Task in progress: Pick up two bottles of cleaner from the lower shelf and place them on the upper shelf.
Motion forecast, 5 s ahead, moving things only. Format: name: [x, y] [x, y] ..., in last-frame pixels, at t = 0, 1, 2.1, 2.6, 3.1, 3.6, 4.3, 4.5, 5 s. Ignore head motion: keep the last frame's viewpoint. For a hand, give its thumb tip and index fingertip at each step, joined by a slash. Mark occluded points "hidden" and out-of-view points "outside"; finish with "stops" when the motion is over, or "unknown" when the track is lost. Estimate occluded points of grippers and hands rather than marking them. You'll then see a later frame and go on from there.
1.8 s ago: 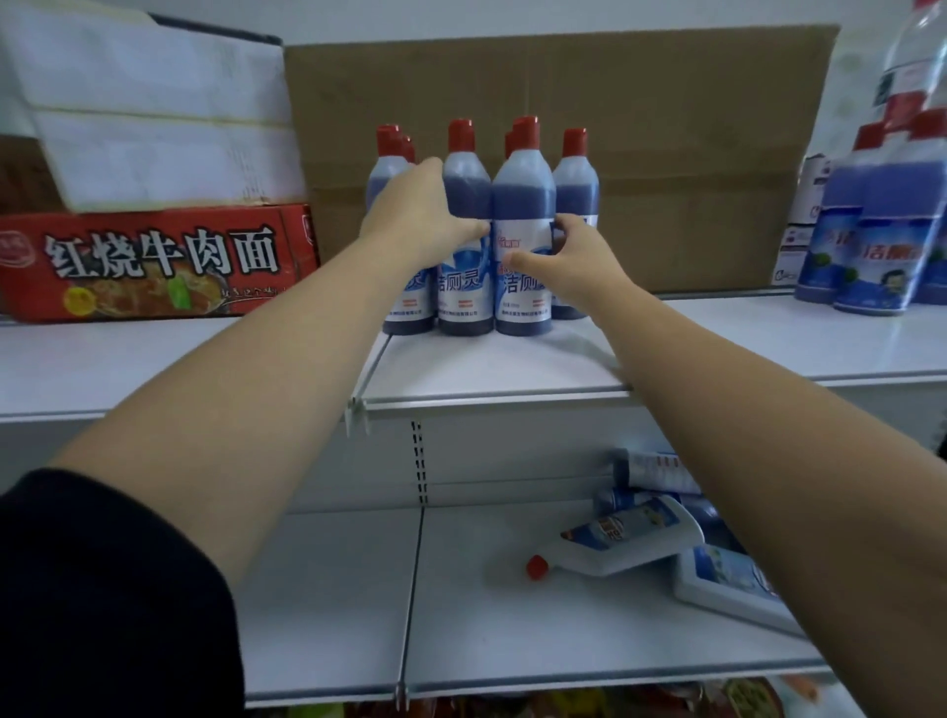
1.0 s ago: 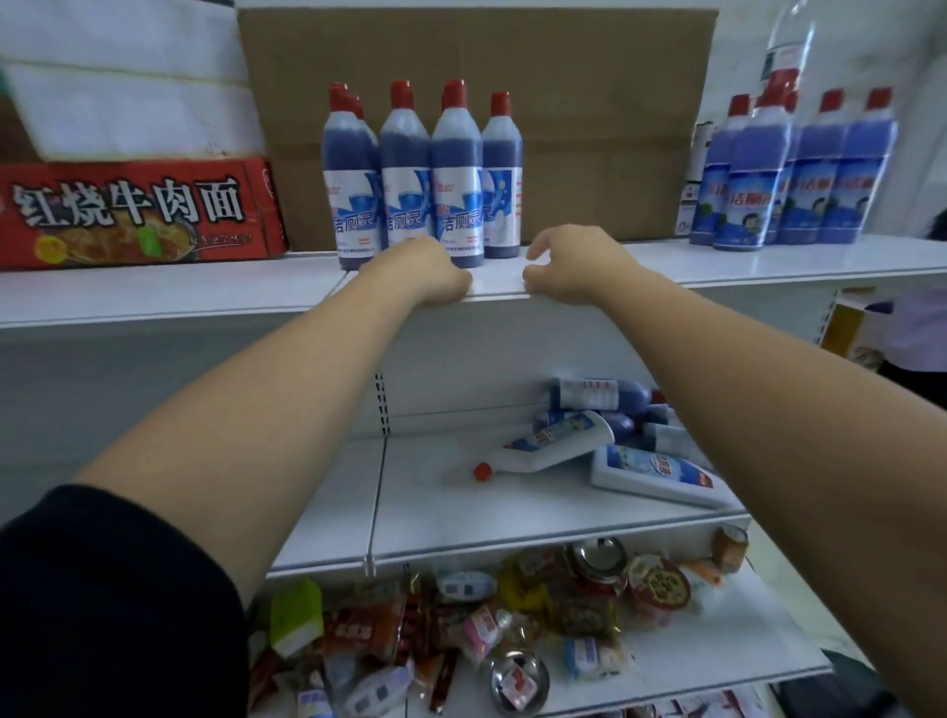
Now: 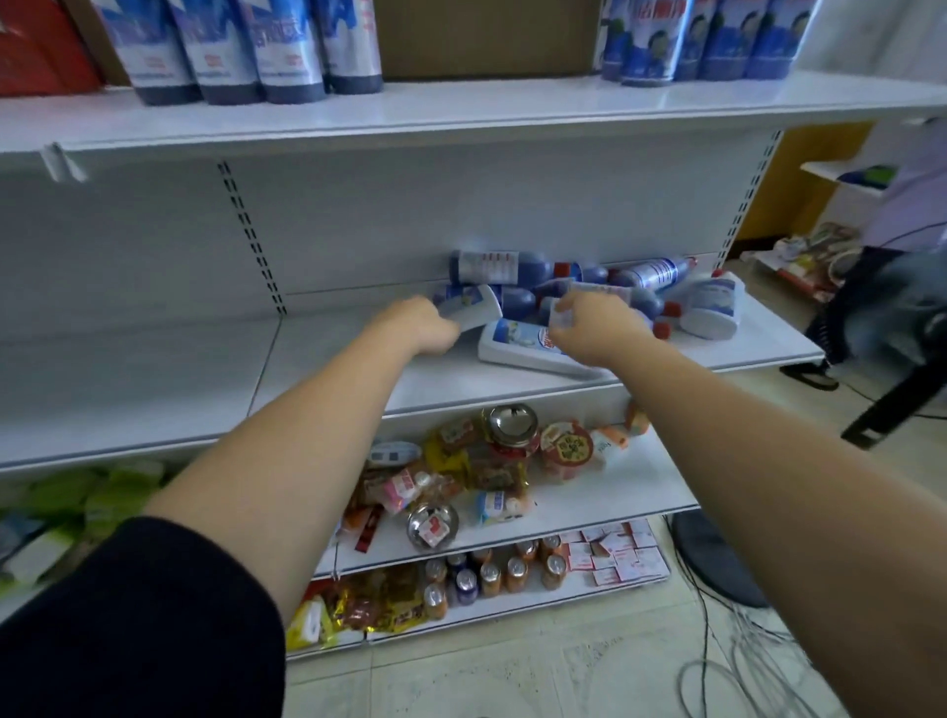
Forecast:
white angled-neck cleaner bottle: [468, 309] [435, 322] [415, 305] [440, 328] [418, 371] outside hidden hidden outside
white angled-neck cleaner bottle: [530, 346] [544, 350] [508, 299] [523, 312] [546, 351] [54, 165] outside outside outside
left hand: [453, 330]/[428, 326] [430, 308]/[430, 326] [422, 285]/[412, 294] [455, 296]/[445, 313] [445, 333]/[433, 354] outside unknown
right hand: [557, 327]/[556, 317] [577, 378]/[602, 359] [491, 304]/[517, 278] [522, 274]/[526, 281] [512, 326]/[535, 314] outside unknown

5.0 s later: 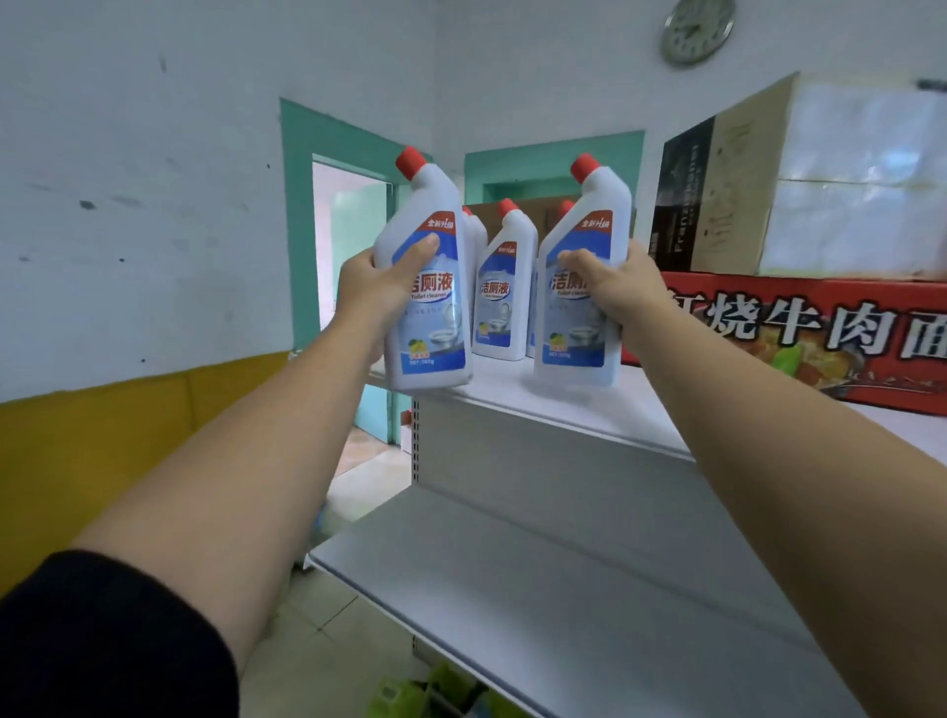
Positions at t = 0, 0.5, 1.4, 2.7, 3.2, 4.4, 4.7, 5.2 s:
white angled-neck cleaner bottle: [425, 275] [420, 279] [403, 277] [401, 276] [402, 276] hidden hidden hidden
white angled-neck cleaner bottle: [583, 275] [549, 287] [552, 286] [558, 286] [560, 288] hidden hidden hidden
left hand: [438, 238]/[422, 254] [424, 255]/[420, 260] [401, 251]/[399, 257] [390, 254]/[389, 242] [392, 304]/[392, 298] unknown
right hand: [558, 252]/[578, 247] [530, 265]/[557, 260] [538, 288]/[576, 271] [553, 293]/[583, 284] [546, 332]/[571, 353] unknown

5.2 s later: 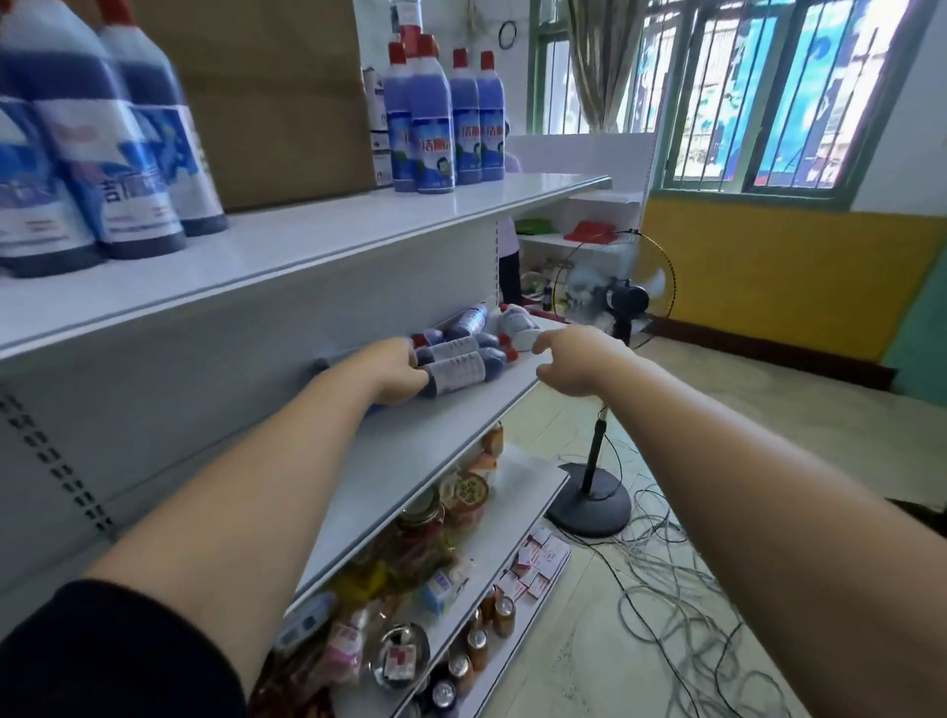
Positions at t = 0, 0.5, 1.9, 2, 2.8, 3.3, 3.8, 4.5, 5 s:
blue cleaner bottle with cartoon label: [373, 393] [373, 393] [396, 408] [399, 409] [388, 380] [379, 382] [435, 364] [541, 229] [541, 106]
dark blue cleaner bottle with white label: [462, 370] [462, 370] [478, 381] [480, 383] [448, 352] [438, 357] [496, 330] [609, 199] [614, 95]
left hand: [419, 376]/[411, 386] [409, 380]/[403, 394] [423, 410]/[386, 410] [424, 411]/[389, 412] [411, 361]/[407, 366] [395, 350]/[391, 364] [456, 324]/[448, 351] [596, 192]/[569, 212] [601, 80]/[564, 100]
right hand: [545, 364]/[540, 346] [509, 346]/[495, 338] [500, 388]/[493, 379] [503, 390]/[491, 381] [440, 344]/[437, 324] [429, 344]/[427, 345] [483, 305]/[470, 325] [595, 178]/[569, 189] [615, 63]/[567, 78]

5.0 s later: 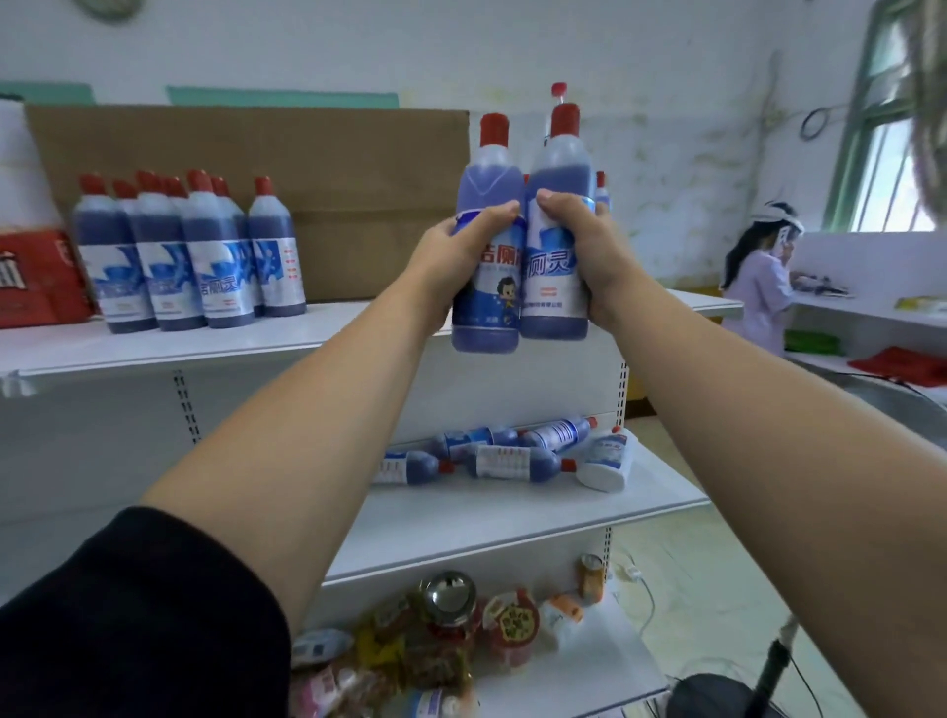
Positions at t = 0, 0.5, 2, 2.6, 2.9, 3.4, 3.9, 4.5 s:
blue cleaner bottle with cartoon label: [488, 240] [569, 229] [535, 241] [535, 230] stops
dark blue cleaner bottle with white label: [558, 229] [628, 223] [615, 239] [602, 236] [538, 232] [360, 230] [280, 227] [269, 250]
left hand: [519, 217]/[513, 233] [609, 207]/[580, 218] [556, 226]/[521, 184] [538, 296]/[516, 305] [477, 296]/[450, 316] [255, 315]/[231, 322] [209, 313]/[199, 320] [195, 320]/[184, 339]
right hand: [525, 201]/[537, 210] [613, 201]/[609, 209] [610, 211]/[604, 220] [591, 216]/[597, 216] [528, 210]/[532, 211] [337, 203]/[351, 207] [250, 202]/[272, 205] [243, 241]/[273, 233]

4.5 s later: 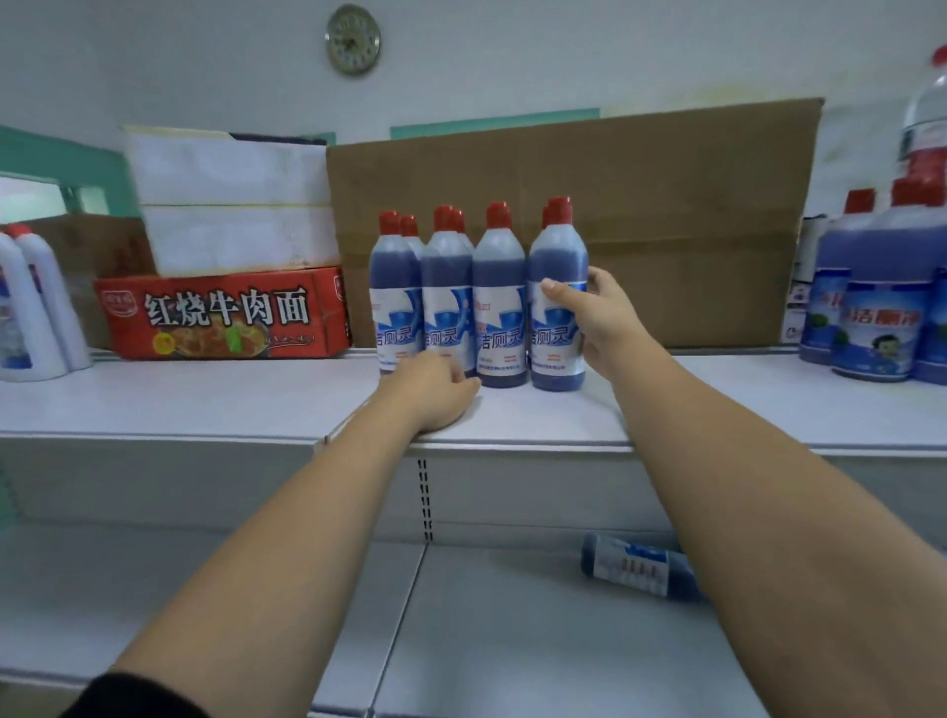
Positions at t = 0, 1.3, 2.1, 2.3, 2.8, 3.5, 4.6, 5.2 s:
dark blue cleaner bottle with white label: [558, 298] [574, 358] stops
dark blue cleaner bottle with white label: [642, 569] [642, 569] [642, 569] [642, 569] [642, 569] [634, 568] [654, 581] [669, 568]
dark blue cleaner bottle with white label: [813, 603] [813, 603] [813, 603] [813, 603] [813, 603] [823, 609] [837, 626] [743, 568]
left hand: [476, 379]/[459, 399] [482, 411]/[469, 422] [731, 503]/[683, 467] [856, 588]/[783, 532] [863, 658]/[804, 633] [687, 592]/[656, 549] [710, 626]/[669, 576] [734, 575]/[696, 556]
right hand: [539, 288]/[562, 276] [595, 401]/[595, 387] [889, 529]/[850, 478] outside outside [870, 635]/[857, 579] [892, 643]/[923, 645] [758, 581]/[766, 530]

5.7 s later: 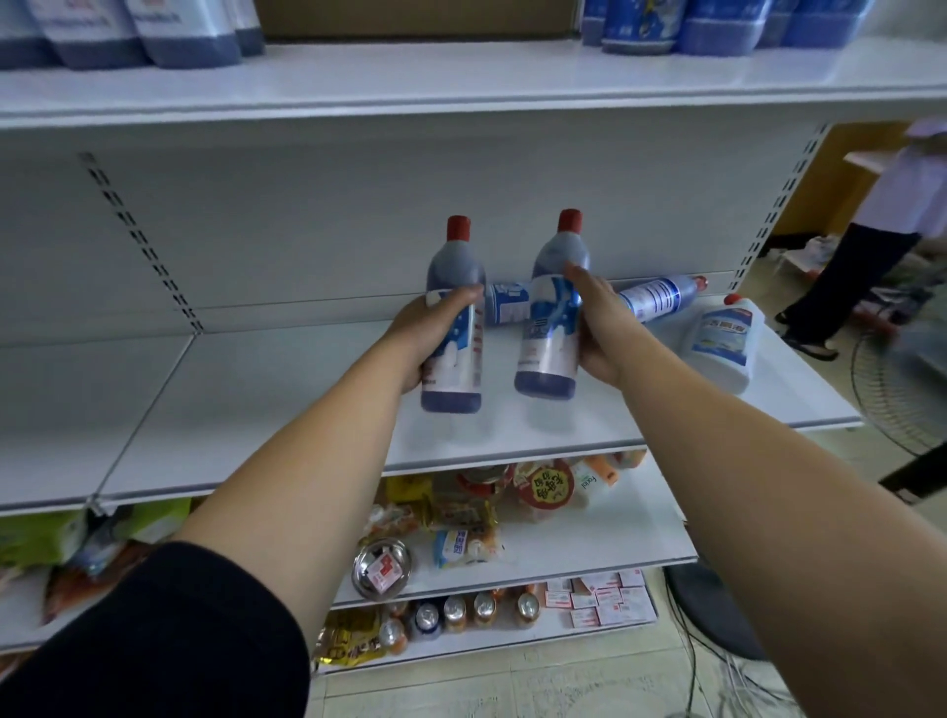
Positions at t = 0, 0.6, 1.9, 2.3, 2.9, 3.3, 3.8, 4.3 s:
dark blue cleaner bottle with white label: [454, 320] [592, 411] hidden hidden outside outside outside outside
dark blue cleaner bottle with white label: [555, 311] [706, 364] hidden hidden outside outside outside outside
left hand: [481, 289]/[474, 313] [613, 300]/[609, 351] unknown
right hand: [554, 265]/[553, 282] [678, 315]/[663, 319] unknown

